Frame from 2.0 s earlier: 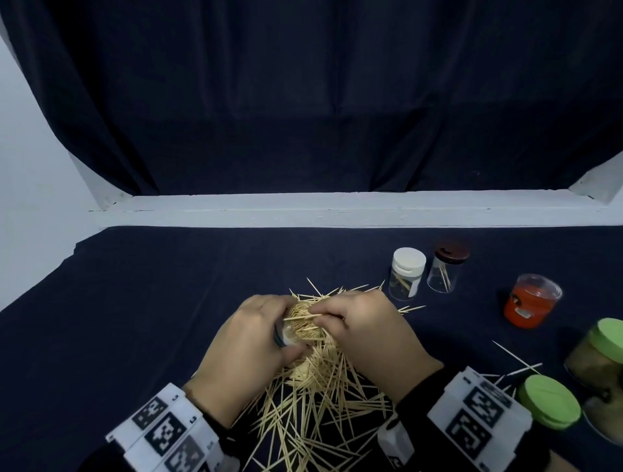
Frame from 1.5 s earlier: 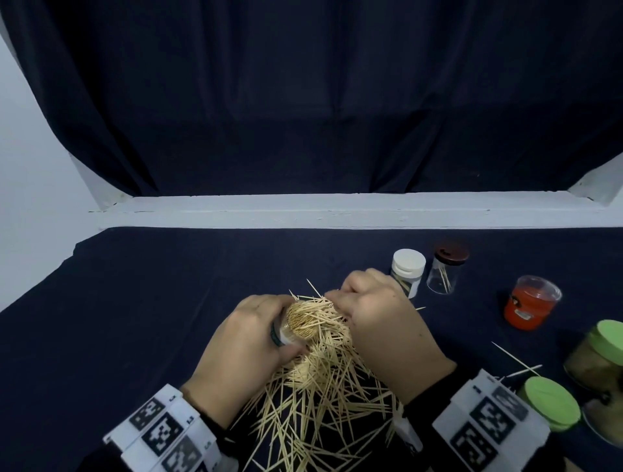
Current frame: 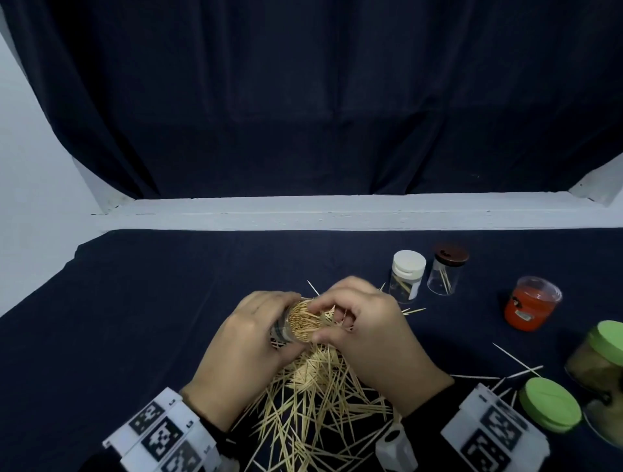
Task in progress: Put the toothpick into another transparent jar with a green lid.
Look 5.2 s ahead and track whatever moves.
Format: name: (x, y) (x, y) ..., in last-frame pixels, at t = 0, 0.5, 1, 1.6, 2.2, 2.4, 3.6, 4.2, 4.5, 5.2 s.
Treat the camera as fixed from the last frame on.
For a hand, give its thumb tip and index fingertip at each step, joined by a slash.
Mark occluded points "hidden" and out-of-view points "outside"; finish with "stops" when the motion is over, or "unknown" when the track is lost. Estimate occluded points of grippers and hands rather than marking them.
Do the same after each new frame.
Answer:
small pinch of toothpicks: hidden hidden hidden hidden hidden hidden hidden (349, 312) (324, 319) (322, 316)
left hand: (310, 350)/(302, 303) (313, 350)/(305, 304) (313, 351)/(303, 302) (319, 345)/(311, 292) (302, 348)/(290, 295) (305, 349)/(297, 297) (308, 343)/(299, 295) (311, 346)/(303, 299) (310, 360)/(311, 309) (312, 352)/(310, 305)
right hand: (306, 337)/(305, 310) (305, 333)/(304, 323) (317, 304)/(308, 296) (309, 317)/(302, 312) (382, 341)/(393, 320) (379, 351)/(406, 335) (381, 339)/(377, 347) (361, 312)/(367, 326) (347, 322)/(328, 314) (308, 329)/(309, 300)

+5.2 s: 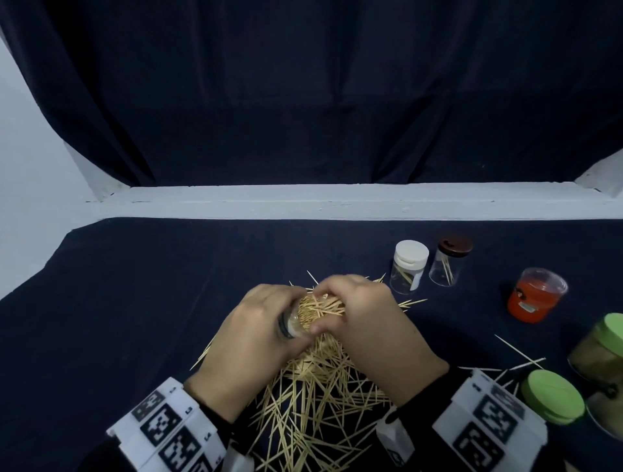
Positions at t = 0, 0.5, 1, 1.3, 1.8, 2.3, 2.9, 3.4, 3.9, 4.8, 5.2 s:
clear toothpick jar with teal label: (296, 319) (298, 322) (304, 318) (302, 314) (305, 310) (307, 309) (307, 309) (306, 308) (307, 311) (303, 308) (302, 310)
left hand: (312, 344)/(310, 296) (314, 352)/(313, 299) (325, 348)/(317, 297) (317, 345)/(309, 292) (327, 334)/(311, 288) (326, 334)/(311, 287) (326, 340)/(310, 286) (329, 340)/(314, 287) (328, 342)/(311, 288) (313, 338)/(303, 287) (312, 339)/(306, 290)
right hand: (308, 320)/(309, 291) (313, 324)/(309, 306) (318, 319)/(318, 319) (324, 308)/(316, 302) (322, 295)/(316, 292) (321, 295)/(315, 295) (318, 291)/(314, 292) (312, 301)/(315, 302) (315, 299)/(304, 298) (367, 336)/(361, 336) (381, 313)/(373, 319)

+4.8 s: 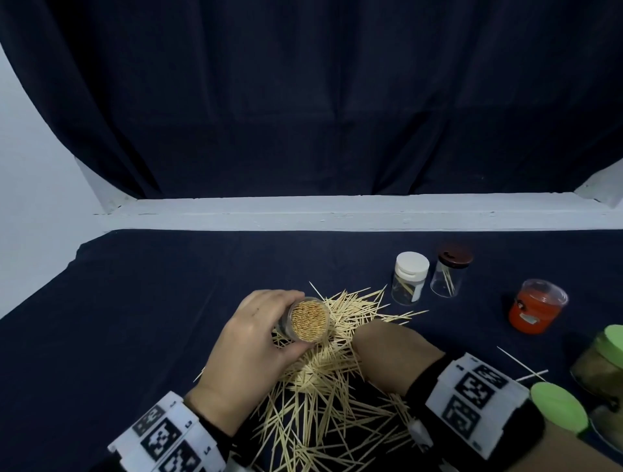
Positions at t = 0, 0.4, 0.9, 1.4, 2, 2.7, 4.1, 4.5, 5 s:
clear toothpick jar with teal label: (305, 320) (304, 322) (303, 322) (305, 324) (301, 324) (309, 324) (354, 326) (362, 332) (380, 336)
small pinch of toothpicks: hidden hidden (332, 295) (314, 318) (309, 317) (322, 311) (370, 326) hidden hidden
left hand: (315, 350)/(305, 299) (314, 351)/(308, 302) (313, 352)/(307, 302) (311, 355)/(310, 306) (309, 352)/(303, 301) (328, 352)/(313, 301) (370, 352)/(369, 299) (361, 366)/(372, 308) (392, 365)/(392, 312)
right hand: (369, 348)/(363, 348) (383, 325)/(374, 331) (344, 298)/(327, 297) (327, 315)/(309, 306) (333, 280)/(315, 282) (321, 318)/(324, 285) (369, 332)/(371, 320) (374, 325)/(381, 324) (389, 328)/(402, 324)

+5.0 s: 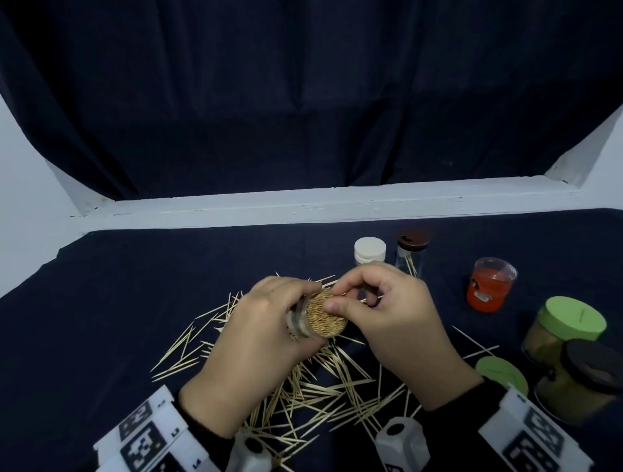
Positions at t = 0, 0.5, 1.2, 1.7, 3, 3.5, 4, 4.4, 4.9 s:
clear toothpick jar with teal label: (317, 314) (346, 309) (344, 308) (328, 294) (364, 308) (491, 301) (483, 318) (484, 320) (494, 314)
green lid: (502, 377) (502, 377) (429, 322) (368, 278) (393, 296) (505, 271) (477, 286) (479, 293) (503, 296)
left hand: (329, 343)/(328, 291) (363, 343)/(351, 285) (360, 334)/(350, 279) (347, 324)/(342, 279) (388, 338)/(382, 294) (387, 396)/(385, 337) (369, 399)/(379, 347) (370, 397)/(382, 347) (367, 376)/(375, 340)
right hand: (321, 305)/(330, 300) (434, 310)/(445, 295) (471, 360)/(463, 355) (363, 290)/(359, 248) (368, 314)/(372, 266) (483, 284)/(494, 256) (480, 302)/(485, 280) (480, 307)/(493, 272) (412, 302)/(426, 283)

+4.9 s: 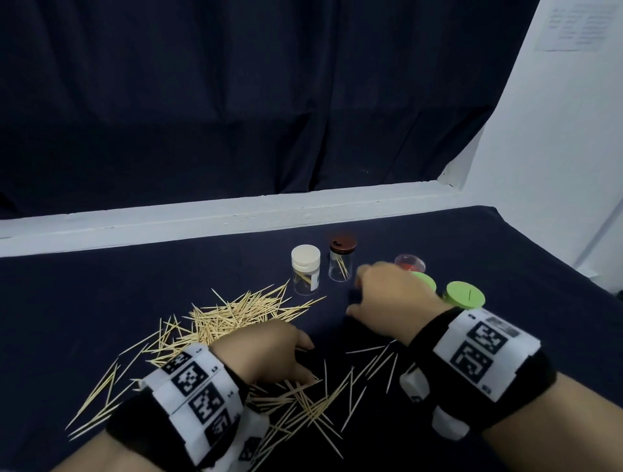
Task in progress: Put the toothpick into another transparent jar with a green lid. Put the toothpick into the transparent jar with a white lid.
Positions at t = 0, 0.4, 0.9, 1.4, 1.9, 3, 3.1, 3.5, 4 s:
clear jar with white label: (306, 275) (306, 275) (307, 275) (288, 262) (233, 317) (190, 337) (172, 341) (112, 363) (77, 389)
white lid: (306, 257) (306, 257) (307, 258) (293, 238) (259, 306) (388, 384) (406, 398) (399, 406) hidden
pile of loose toothpicks: (226, 326) (226, 326) (226, 326) (226, 326) (226, 326) (226, 326) (226, 326) (211, 373) (217, 359)
left hand: (315, 377)/(319, 341) (302, 286)/(284, 250) (318, 283)/(300, 261) (304, 267)/(285, 243) (255, 341)/(248, 295) (214, 368)/(193, 326) (199, 368)/(177, 331) (139, 379)/(113, 349) (106, 405)/(76, 379)
right hand: (349, 302)/(358, 283) (340, 409)/(330, 343) (343, 408)/(332, 344) (337, 410)/(333, 350) (240, 278)/(260, 280) (376, 404)/(354, 366) (398, 424)/(373, 378) outside outside

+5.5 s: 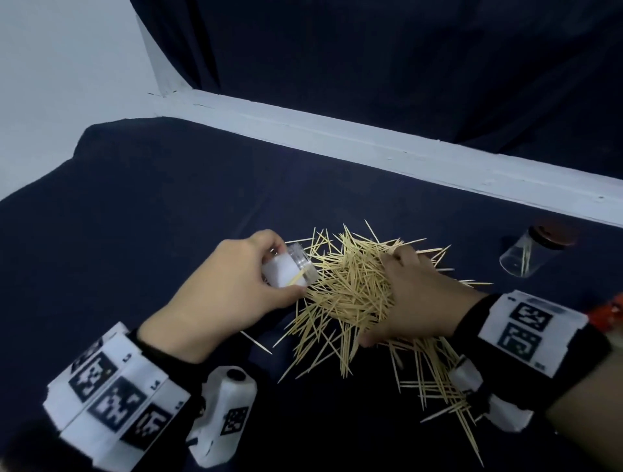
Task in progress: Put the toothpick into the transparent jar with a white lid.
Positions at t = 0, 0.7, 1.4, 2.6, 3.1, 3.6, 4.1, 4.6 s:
clear jar with white label: (289, 269) (300, 274) (312, 258) (365, 252) (364, 240) (370, 241) (372, 244) (372, 247)
pile of loose toothpicks: (358, 287) (356, 292) (418, 305) stops
bunch of toothpicks: (368, 282) (356, 276) (381, 260) (381, 248) (379, 242) (382, 247) (384, 249) (380, 253)
left hand: (313, 289)/(292, 260) (320, 293)/(298, 265) (322, 279)/(314, 241) (393, 283)/(368, 238) (387, 270)/(359, 228) (395, 270)/(369, 233) (397, 273)/(372, 234) (397, 273)/(373, 237)
right hand: (356, 343)/(378, 254) (368, 309)/(378, 275) (410, 277)/(412, 246) (391, 249)/(382, 231) (418, 209)/(394, 205) (403, 206)/(369, 168) (386, 222)/(392, 203) (383, 224)/(388, 212)

